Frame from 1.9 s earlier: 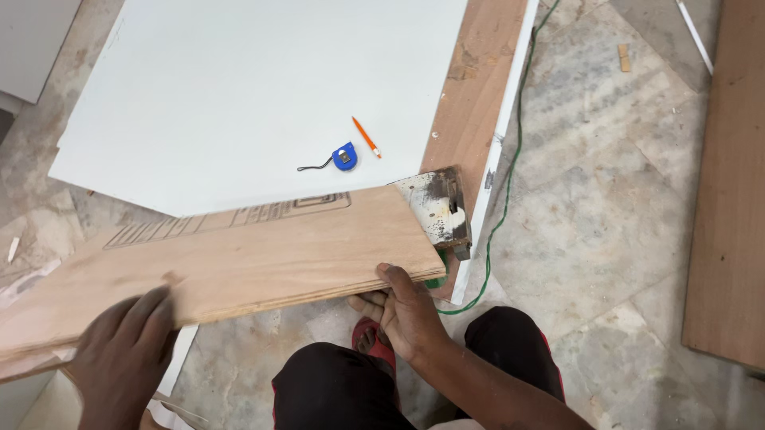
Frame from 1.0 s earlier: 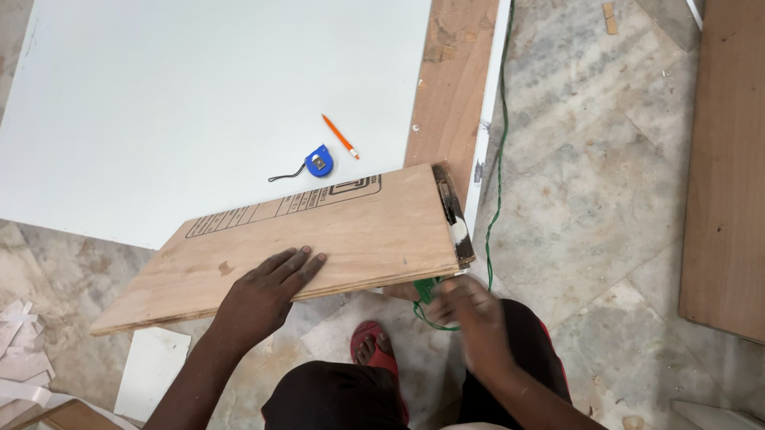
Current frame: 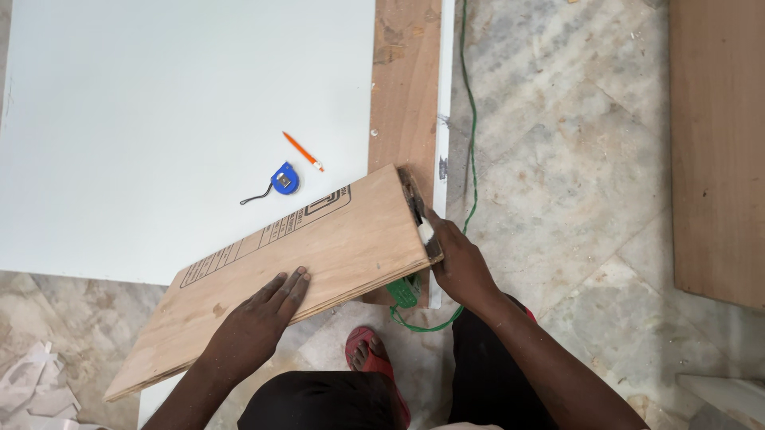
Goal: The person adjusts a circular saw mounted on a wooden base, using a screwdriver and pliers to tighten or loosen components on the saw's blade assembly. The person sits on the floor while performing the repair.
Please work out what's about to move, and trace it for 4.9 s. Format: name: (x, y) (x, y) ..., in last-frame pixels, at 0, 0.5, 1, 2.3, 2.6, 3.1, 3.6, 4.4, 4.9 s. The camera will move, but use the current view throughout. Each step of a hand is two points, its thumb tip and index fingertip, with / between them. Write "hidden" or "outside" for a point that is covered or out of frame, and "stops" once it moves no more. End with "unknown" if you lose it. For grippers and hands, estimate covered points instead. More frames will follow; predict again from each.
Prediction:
plywood board with printed stamp: (281, 269) (290, 271) (289, 273) outside (178, 389) (208, 372) (180, 403) stops
green circular saw on wooden base: (421, 233) (428, 236) (430, 237) (368, 229) (368, 229) (368, 229) (359, 264) (368, 234) (375, 219)
left hand: (266, 316)/(305, 273) (272, 316)/(308, 274) (278, 314)/(310, 274) (100, 429)/(116, 413) (194, 368)/(200, 367) (253, 323)/(252, 312) (300, 236)/(305, 254) (282, 155)/(304, 148) (301, 159)/(307, 178)
right hand: (434, 257)/(429, 204) (440, 258)/(431, 210) (443, 242)/(432, 210) (370, 367)/(366, 348) (379, 339)/(378, 326) (447, 257)/(447, 253) (382, 284)/(389, 261) (394, 329)/(403, 287) (386, 293)/(400, 280)

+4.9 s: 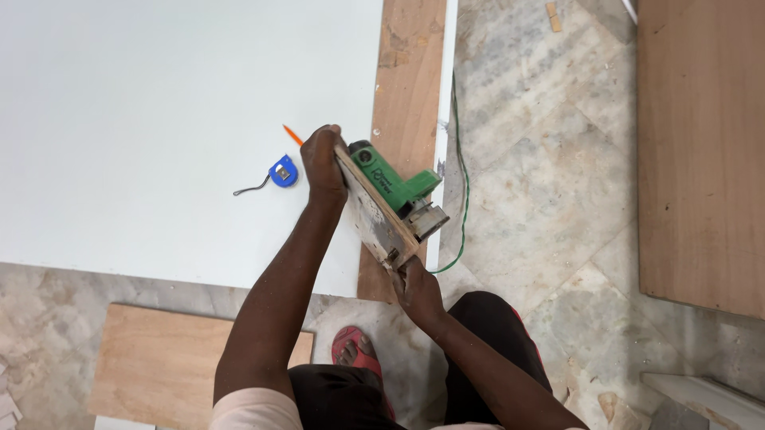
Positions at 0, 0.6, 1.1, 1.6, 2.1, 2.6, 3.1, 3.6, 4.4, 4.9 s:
left hand: (333, 129)/(336, 147) (364, 128)/(353, 133) (371, 142)/(357, 126) stops
right hand: (390, 272)/(404, 260) (456, 214)/(449, 206) (554, 151)/(529, 142) (558, 118)/(524, 112) (474, 107)/(436, 112) (485, 98)/(446, 102) (413, 127)/(380, 129) (500, 123)/(483, 123) (461, 156)/(456, 158) (405, 192)/(407, 189)

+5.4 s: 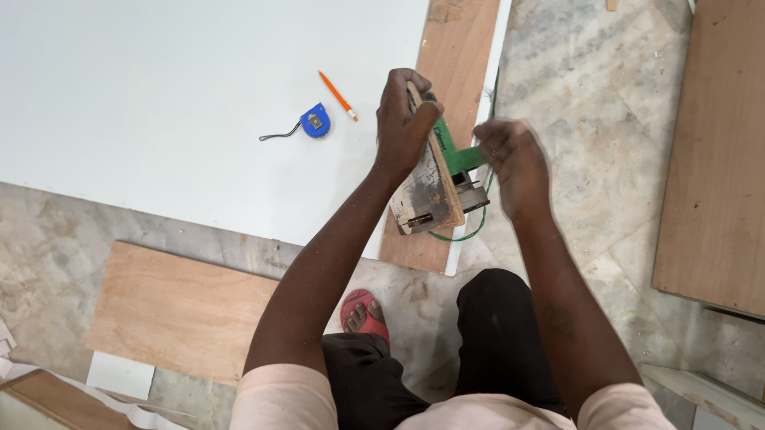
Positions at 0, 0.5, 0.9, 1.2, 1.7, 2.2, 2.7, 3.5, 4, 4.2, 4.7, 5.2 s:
green circular saw on wooden base: (436, 170) (432, 167) (436, 173) (434, 172) (443, 173) (440, 170) (432, 173) (429, 176) (414, 165) (410, 158) (405, 157) (405, 147)
blue tape measure: (314, 121) (314, 121) (314, 121) (314, 121) (314, 121) (314, 121) (314, 121) (314, 121) (314, 121) (314, 121) (314, 121) (323, 136)
left hand: (435, 107)/(420, 90) (436, 109)/(420, 92) (436, 111)/(421, 90) (433, 110)/(420, 90) (431, 111)/(418, 93) (430, 111)/(418, 95) (428, 110)/(419, 96) (424, 101)/(408, 96) (351, 63)/(351, 75) (347, 62)/(346, 69) (346, 88)/(340, 77) (359, 111)/(364, 110)
right hand: (525, 123)/(492, 125) (516, 98)/(476, 103) (483, 138)/(479, 141) (453, 178)/(455, 175) (579, 117)/(546, 108) (483, 115)/(461, 108) (442, 158)/(439, 138) (444, 145)/(443, 134) (423, 223)/(441, 217) (413, 221)/(437, 215) (396, 215)/(412, 205) (376, 201)/(387, 191)

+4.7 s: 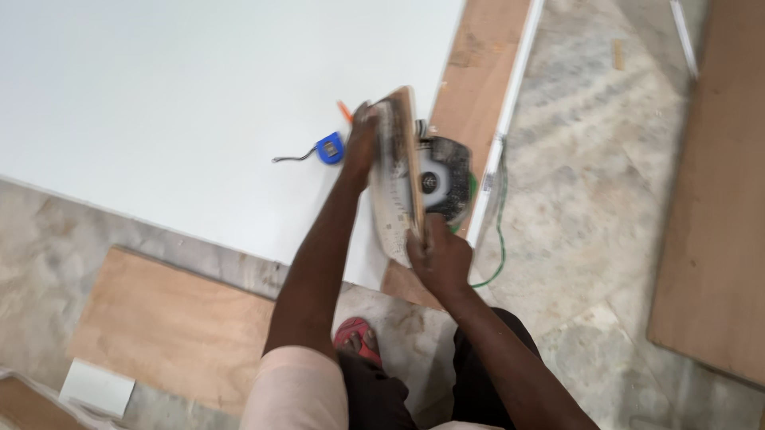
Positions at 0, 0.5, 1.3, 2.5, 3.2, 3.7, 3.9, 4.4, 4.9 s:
green circular saw on wooden base: (421, 182) (423, 172) (410, 177) (419, 173) (425, 192) (434, 210) (427, 203) (428, 193) (423, 198)
blue tape measure: (330, 149) (341, 158) (290, 151) stops
left hand: (372, 115)/(366, 106) (380, 137)/(383, 138) (336, 174)/(334, 171) (374, 217)/(370, 215) (400, 266)/(382, 227) (410, 282)/(387, 244) (415, 278)/(385, 243) (409, 276)/(386, 260) (400, 263)/(391, 249)
right hand: (409, 234)/(424, 226) (392, 218)/(403, 210) (377, 211)/(398, 201) (436, 301)/(433, 275) (437, 305)/(435, 282) (463, 230)/(477, 199) (453, 229)/(469, 192) (452, 212)/(485, 178) (449, 215)/(482, 182)

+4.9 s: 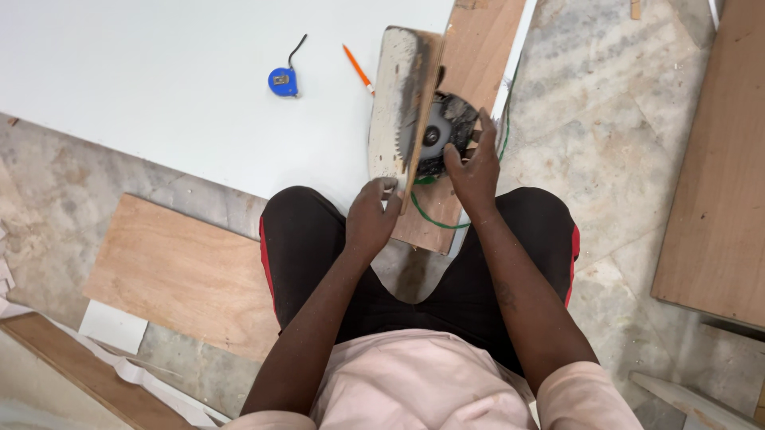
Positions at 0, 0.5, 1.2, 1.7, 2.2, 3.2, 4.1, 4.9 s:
left hand: (399, 194)/(390, 182) (418, 126)/(400, 113) (387, 164)/(380, 148) (391, 164)/(398, 125) (394, 146)/(398, 96) (391, 182)/(391, 166) (404, 152)/(399, 158) (403, 118)/(392, 131)
right hand: (450, 147)/(485, 111) (443, 146)/(481, 110) (462, 137)/(477, 109) (465, 140)/(478, 110) (460, 140)/(481, 112) stops

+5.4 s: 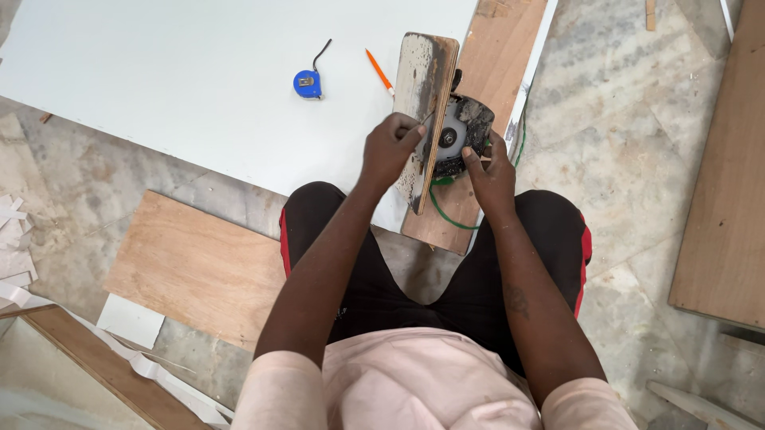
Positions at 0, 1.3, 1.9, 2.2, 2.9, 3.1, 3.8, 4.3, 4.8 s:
green circular saw on wooden base: (440, 131) (438, 148) (438, 153) (441, 151) (456, 135) (456, 135) (456, 135) (454, 139) (455, 142)
green-handled screwdriver: hidden hidden hidden hidden hidden hidden (504, 240) (573, 144) (556, 121)
small red-capped tester screwdriver: hidden hidden hidden hidden (441, 200) (417, 186) (468, 147) (489, 111) (479, 110)
left hand: (422, 129)/(415, 135) (375, 101)/(363, 89) (442, 170)/(433, 130) (438, 196)/(429, 163) (422, 229)/(428, 186) (395, 232)/(402, 187) (483, 203)/(482, 170) (453, 77)/(473, 62) (464, 89)/(478, 74)
right hand: (466, 149)/(485, 127) (461, 166)/(485, 146) (668, 17)/(650, 7) outside (484, 185)/(464, 181) (463, 186)/(472, 155) (469, 180)/(476, 155) (508, 111)/(507, 116) (501, 104)/(504, 112)

